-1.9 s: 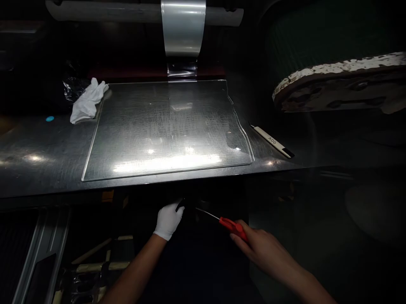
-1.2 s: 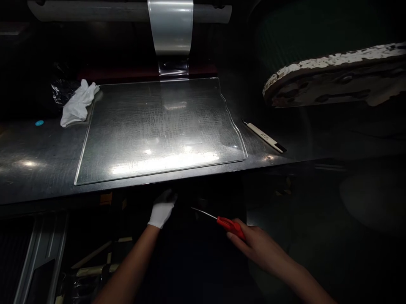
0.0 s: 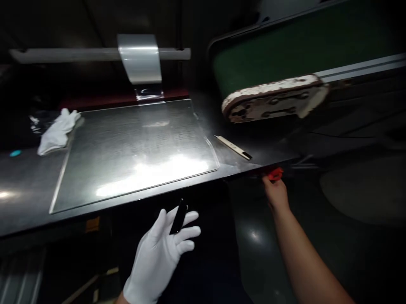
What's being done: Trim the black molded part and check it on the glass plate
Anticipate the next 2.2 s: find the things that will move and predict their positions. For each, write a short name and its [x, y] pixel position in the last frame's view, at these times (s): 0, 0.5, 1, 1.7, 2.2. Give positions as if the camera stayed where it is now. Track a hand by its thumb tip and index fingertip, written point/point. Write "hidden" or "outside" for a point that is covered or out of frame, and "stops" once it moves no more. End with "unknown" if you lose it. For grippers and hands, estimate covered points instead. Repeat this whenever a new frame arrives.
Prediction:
black molded part: [179, 217] [173, 219] [174, 233] [176, 232] [178, 231]
red-handled trimming knife: [275, 175] [259, 177] stops
left hand: [168, 211]/[183, 208] [172, 220]/[180, 211] [163, 216]/[188, 226] [163, 223]/[183, 228] [173, 229]/[182, 234]
right hand: [258, 172]/[260, 173] [218, 200]/[218, 198] [188, 214]/[185, 219] [184, 217]/[188, 223] [189, 225]/[187, 228]

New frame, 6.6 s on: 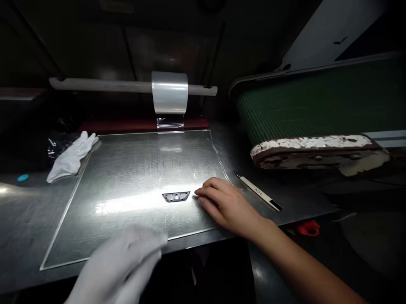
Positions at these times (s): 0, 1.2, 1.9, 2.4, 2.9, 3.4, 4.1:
black molded part: [176, 197] [175, 202] [173, 207] [181, 205] [177, 204] [177, 199] [180, 196]
left hand: [161, 259]/[165, 241] [162, 202]/[170, 207] [164, 211]/[173, 207] [171, 200]/[173, 212] [169, 195]/[175, 196] [171, 194]/[169, 205] [174, 193]/[173, 198]
right hand: [202, 199]/[195, 195] [179, 209]/[177, 198] [180, 209]/[176, 205] [195, 209]/[189, 203] [185, 203]/[181, 201] [182, 194]/[179, 192] [263, 192]/[257, 183]

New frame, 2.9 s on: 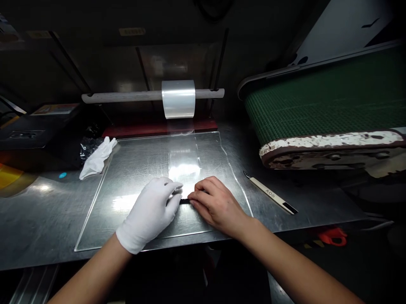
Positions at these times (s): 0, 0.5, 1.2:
left hand: [178, 193]/[183, 194] [179, 192]/[178, 202] [182, 191]/[182, 197]
right hand: [192, 200]/[189, 199] [190, 192]/[187, 191] [275, 193]/[269, 184]

